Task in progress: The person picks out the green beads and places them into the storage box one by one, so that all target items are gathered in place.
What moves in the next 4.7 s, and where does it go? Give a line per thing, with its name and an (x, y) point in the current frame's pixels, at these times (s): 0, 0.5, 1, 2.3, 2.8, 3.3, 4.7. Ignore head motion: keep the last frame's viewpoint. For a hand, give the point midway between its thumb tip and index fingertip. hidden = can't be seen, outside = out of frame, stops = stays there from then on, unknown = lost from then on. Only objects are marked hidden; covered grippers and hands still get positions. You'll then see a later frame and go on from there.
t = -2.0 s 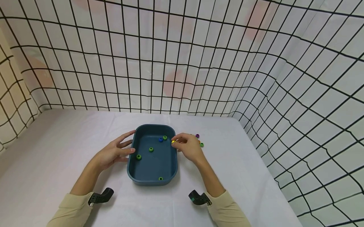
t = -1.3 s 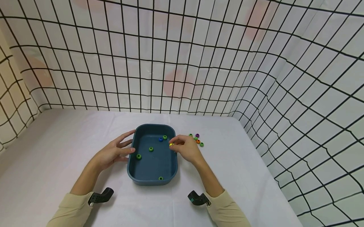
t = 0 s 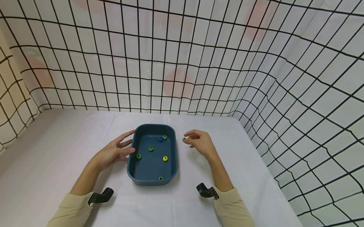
right hand: (187, 138) (193, 138) (197, 139) (199, 142) (200, 143) stops

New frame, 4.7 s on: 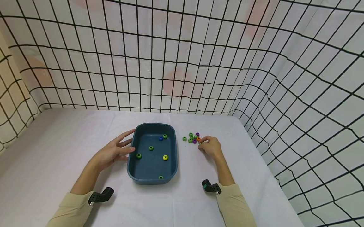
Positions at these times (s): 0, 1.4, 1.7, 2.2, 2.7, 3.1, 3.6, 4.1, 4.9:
green bead: hidden (188, 136) (185, 137) (181, 138) (178, 139) (175, 143) (172, 145) (170, 146) (169, 147)
right hand: (202, 144) (191, 137) (187, 137) (182, 138) (179, 139) (176, 144) (174, 145) (171, 148) (171, 148)

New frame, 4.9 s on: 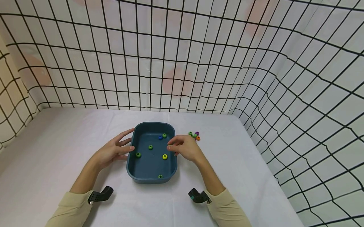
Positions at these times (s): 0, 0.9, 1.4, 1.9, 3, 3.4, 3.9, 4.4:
green bead: (169, 146) (167, 158) stops
right hand: (170, 147) (179, 139) (188, 136) (190, 138) (188, 143) (187, 144) stops

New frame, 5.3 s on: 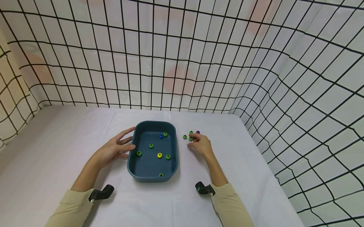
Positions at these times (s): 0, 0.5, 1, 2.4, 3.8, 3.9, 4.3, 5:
green bead: (191, 139) (191, 142) (190, 143) (176, 141) (171, 144) (171, 144) (149, 134) (149, 134)
right hand: (191, 140) (192, 143) (192, 144) (176, 141) (172, 145) (172, 145) (171, 146) (181, 137)

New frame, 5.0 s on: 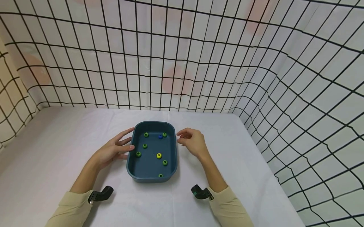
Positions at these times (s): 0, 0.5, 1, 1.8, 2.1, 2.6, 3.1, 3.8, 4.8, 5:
right hand: (180, 137) (191, 130) (196, 132) (195, 136) (194, 138) (195, 140) (196, 142) stops

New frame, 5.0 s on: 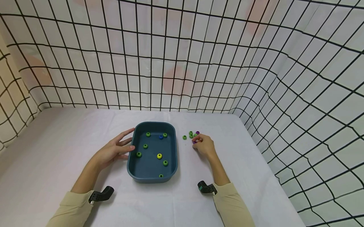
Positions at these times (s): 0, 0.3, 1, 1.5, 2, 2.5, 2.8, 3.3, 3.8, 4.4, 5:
purple bead: (195, 143) (194, 142) (191, 138) (183, 137) (176, 140) (173, 142) (173, 143) (171, 144) (170, 145) (165, 155) (165, 155)
right hand: (196, 143) (195, 143) (192, 139) (184, 137) (177, 140) (174, 142) (173, 143) (171, 145) (171, 145) (171, 145) (174, 142)

